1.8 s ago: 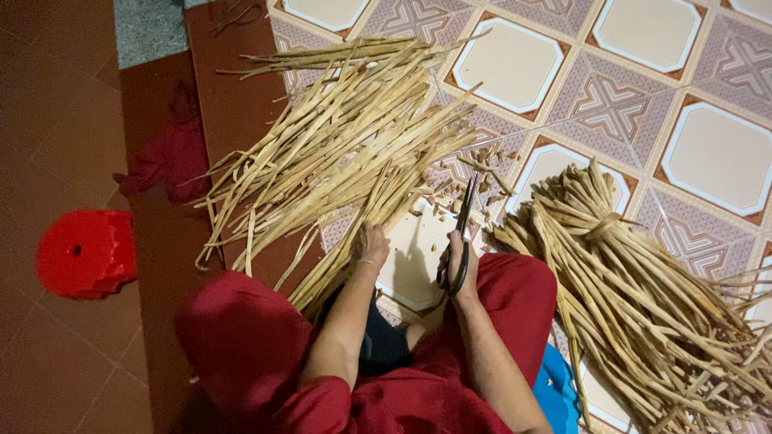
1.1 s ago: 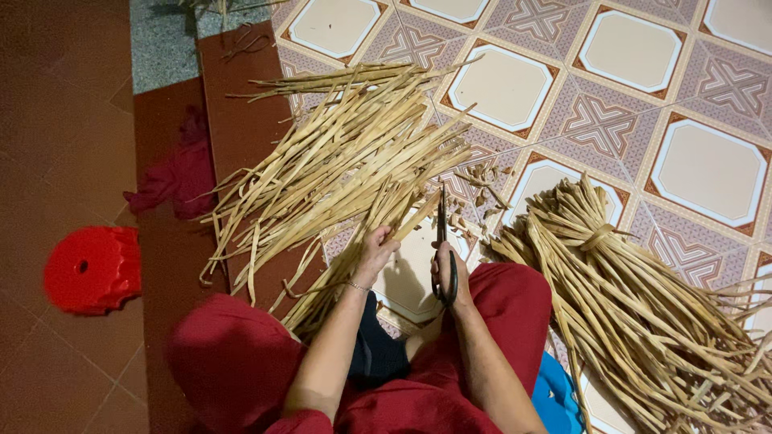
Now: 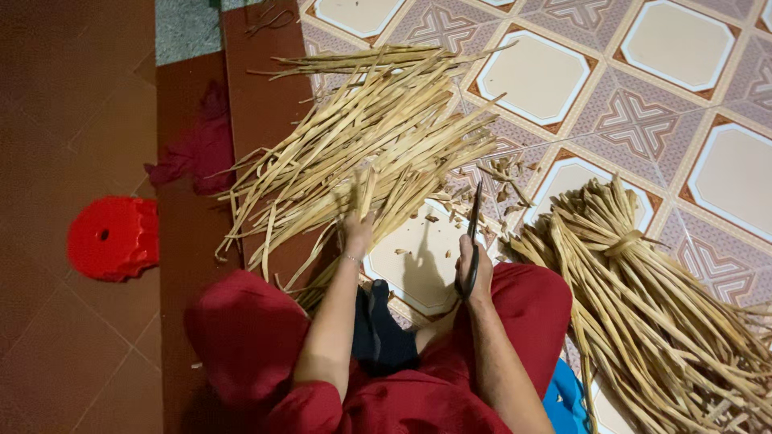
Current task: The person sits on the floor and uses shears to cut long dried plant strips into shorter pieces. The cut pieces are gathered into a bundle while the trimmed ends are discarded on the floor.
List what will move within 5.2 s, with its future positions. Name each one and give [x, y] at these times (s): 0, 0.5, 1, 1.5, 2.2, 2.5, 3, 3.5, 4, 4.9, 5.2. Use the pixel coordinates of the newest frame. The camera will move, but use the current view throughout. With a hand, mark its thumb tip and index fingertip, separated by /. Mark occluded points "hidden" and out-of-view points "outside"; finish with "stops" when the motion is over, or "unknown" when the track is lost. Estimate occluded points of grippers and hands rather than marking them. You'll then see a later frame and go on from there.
black metal shears: [470, 245] [457, 245] [454, 242] [454, 246] [445, 246] [452, 247] [457, 250] [451, 244] [457, 245] [473, 248] [465, 252]
small bundle of dried plant strips: [355, 234] [367, 229] [372, 239] [377, 243] [380, 244] [375, 240] [370, 234] [375, 239] [376, 244] [360, 235] [366, 234]
left hand: [373, 215]/[366, 218] [385, 211]/[381, 214] [399, 228]/[401, 227] [407, 233]/[408, 233] [413, 236]/[406, 232] [399, 235]/[396, 204] [388, 224]/[382, 222] [399, 231]/[396, 227] [401, 239]/[399, 232] [382, 220]/[374, 219] [385, 217]/[377, 215]
right hand: [466, 238]/[459, 252] [451, 243]/[448, 259] [459, 237]/[443, 239] [452, 243]/[448, 245] [445, 245]/[437, 251] [457, 240]/[443, 247] [459, 238]/[447, 249] [450, 240]/[444, 237] [457, 239]/[449, 242] [479, 239]/[460, 246] [472, 238]/[453, 247]

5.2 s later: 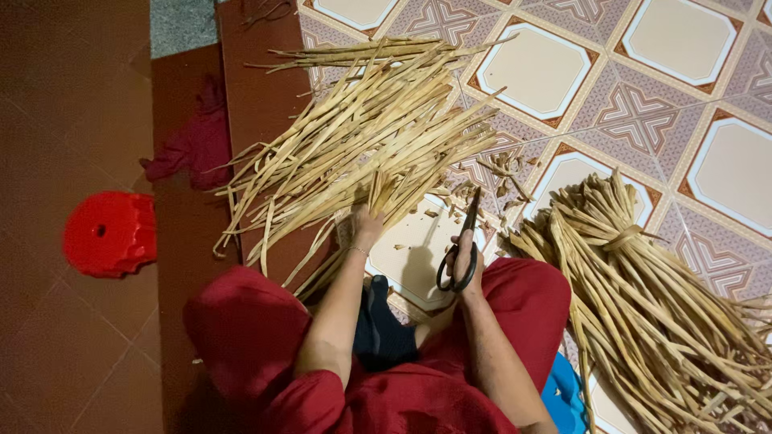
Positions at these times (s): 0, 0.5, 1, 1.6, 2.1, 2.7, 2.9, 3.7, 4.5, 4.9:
small bundle of dried plant strips: [364, 229] [373, 224] [385, 233] [388, 234] [361, 224] [376, 232] [377, 232] [385, 240] [386, 242] [379, 237]
left hand: [383, 212]/[375, 210] [391, 211]/[386, 211] [410, 227]/[404, 223] [418, 228]/[410, 228] [379, 210]/[370, 201] [396, 221]/[385, 216] [397, 226]/[397, 218] [410, 236]/[403, 233] [411, 231]/[404, 230] [404, 223]/[399, 219]
right hand: [470, 232]/[452, 242] [450, 237]/[439, 246] [456, 232]/[443, 233] [448, 236]/[444, 239] [467, 229]/[461, 242] [449, 240]/[445, 255] [459, 233]/[447, 239] [446, 242]/[441, 243] [451, 242]/[441, 247] [462, 239]/[441, 240]

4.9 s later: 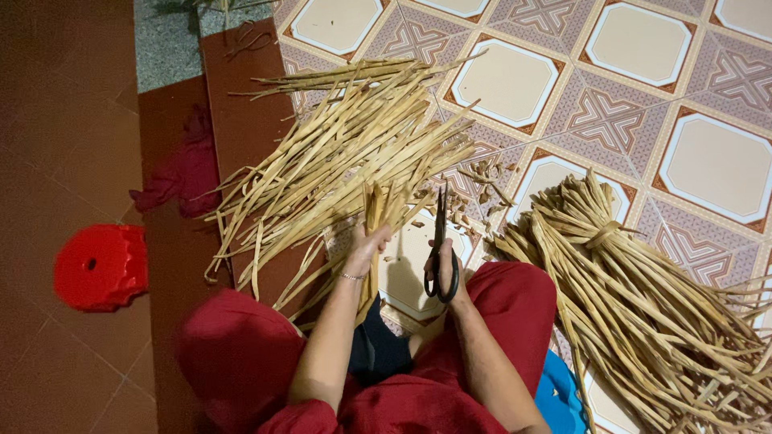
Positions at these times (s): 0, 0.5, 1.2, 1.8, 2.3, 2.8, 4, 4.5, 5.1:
black metal shears: [440, 248] [453, 250] [444, 251] [437, 246] [438, 246] [470, 246] [450, 241] [450, 241] [439, 246]
small bundle of dried plant strips: [369, 245] [363, 247] [366, 251] [380, 248] [383, 247] [378, 238] [374, 240] [375, 243] [386, 247]
left hand: [393, 229]/[387, 226] [374, 241]/[376, 235] [381, 244]/[377, 240] [401, 239]/[396, 236] [407, 242]/[400, 237] [396, 233]/[392, 226] [397, 236]/[395, 226] [399, 241]/[385, 239] [409, 241]/[406, 240]
right hand: [449, 240]/[430, 244] [464, 239]/[441, 247] [451, 241]/[434, 251] [440, 242]/[427, 241] [433, 245]/[435, 243] [483, 233]/[457, 242] [449, 237]/[441, 241] [449, 235]/[439, 247] [439, 245]/[432, 249]

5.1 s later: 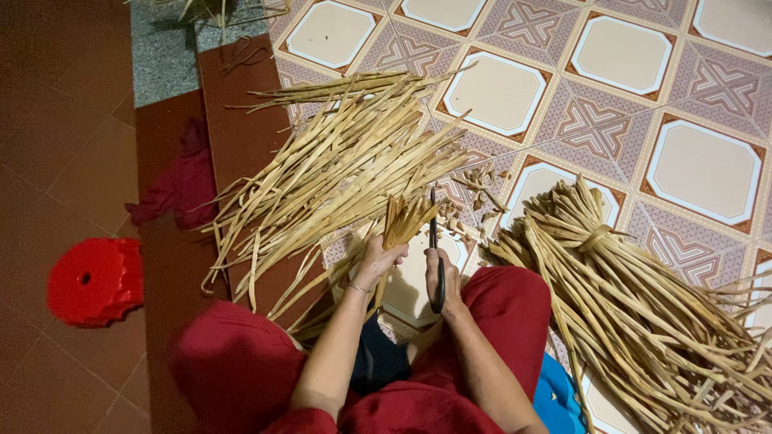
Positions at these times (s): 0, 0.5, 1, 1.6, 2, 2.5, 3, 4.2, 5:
black metal shears: [435, 253] [433, 254] [433, 256] [448, 250] [449, 241] [492, 228] [470, 230] [436, 251] [451, 253]
small bundle of dried plant strips: [382, 254] [380, 254] [376, 255] [359, 241] [363, 243] [359, 265] [384, 248] [378, 246] [367, 253]
left hand: [406, 248]/[403, 247] [402, 246]/[386, 241] [401, 251]/[395, 246] [374, 236]/[368, 227] [372, 237]/[368, 226] [386, 271]/[382, 258] [407, 243]/[404, 242] [401, 240]/[398, 241] [377, 248]/[377, 238]
right hand: [435, 252]/[429, 256] [435, 249]/[422, 252] [443, 246]/[420, 260] [435, 246]/[437, 255] [449, 236]/[440, 245] [470, 226]/[487, 213] [449, 237]/[456, 226] [438, 247]/[427, 252] [442, 245]/[440, 264]

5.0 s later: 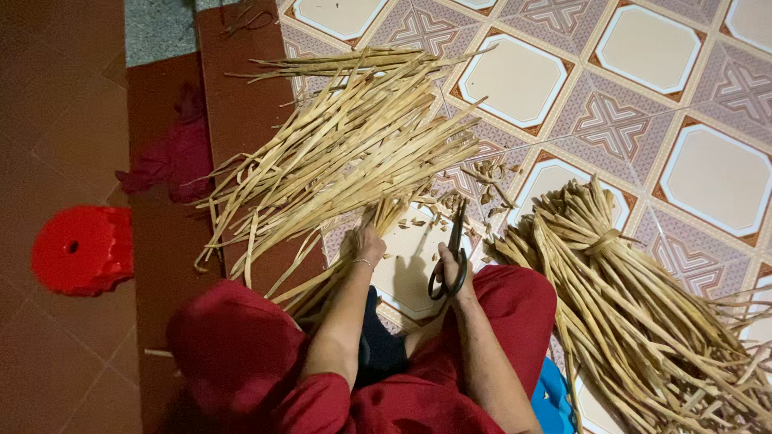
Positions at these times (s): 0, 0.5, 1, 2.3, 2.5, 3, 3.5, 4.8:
black metal shears: [451, 254] [462, 240] [475, 236] [443, 247] [443, 248] [468, 245] [468, 244] [446, 243]
small bundle of dried plant strips: [364, 246] [373, 249] [372, 262] [381, 252] [384, 255] [359, 253] [330, 249] [369, 267]
left hand: [376, 242]/[376, 231] [390, 253]/[384, 236] [387, 263]/[384, 255] [399, 238]/[394, 242] [404, 241]/[401, 237] [390, 237]/[385, 223] [363, 231]/[358, 230] [405, 228]/[400, 228]
right hand: [443, 245]/[439, 264] [441, 238]/[455, 231] [455, 233]/[471, 220] [444, 246]/[432, 244] [442, 247]/[434, 244] [473, 234]/[457, 242] [469, 233]/[456, 241] [450, 240]/[437, 251]

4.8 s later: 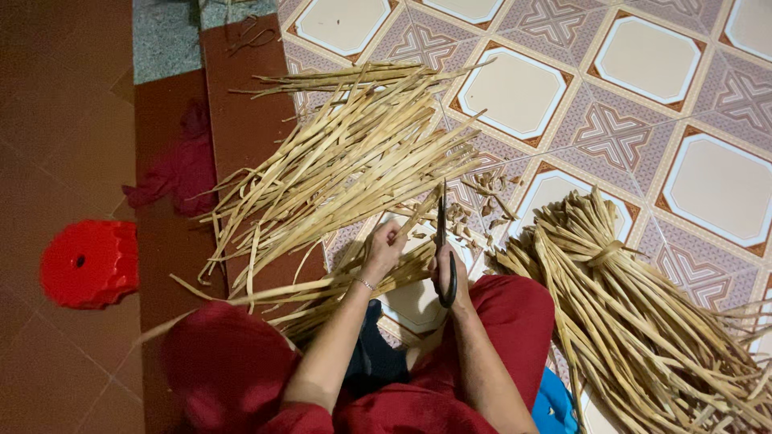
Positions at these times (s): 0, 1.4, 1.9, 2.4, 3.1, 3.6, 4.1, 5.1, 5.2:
black metal shears: [443, 248] [481, 249] [467, 256] [464, 256] [457, 252] [451, 255] [449, 248] [463, 243] [461, 243]
handful of long dried plant strips: [355, 203] [355, 203] [355, 203] [351, 211] [340, 213] [341, 223] stops
pair of dried plant strips: hidden hidden hidden hidden hidden hidden [342, 221] [381, 254] [385, 254]
left hand: [403, 235]/[398, 235] [402, 249]/[393, 237] [361, 217]/[350, 195] [357, 209]/[339, 191] [330, 227]/[330, 221] [323, 233]/[323, 201] [348, 202]/[341, 197] [390, 245]/[393, 253] [396, 249]/[396, 256]
right hand: [446, 246]/[435, 257] [495, 242]/[467, 243] [468, 243]/[456, 253] [461, 246]/[452, 255] [454, 242]/[446, 254] [447, 244]/[442, 261] [445, 243]/[443, 262] [466, 244]/[450, 250] [463, 243]/[450, 250]

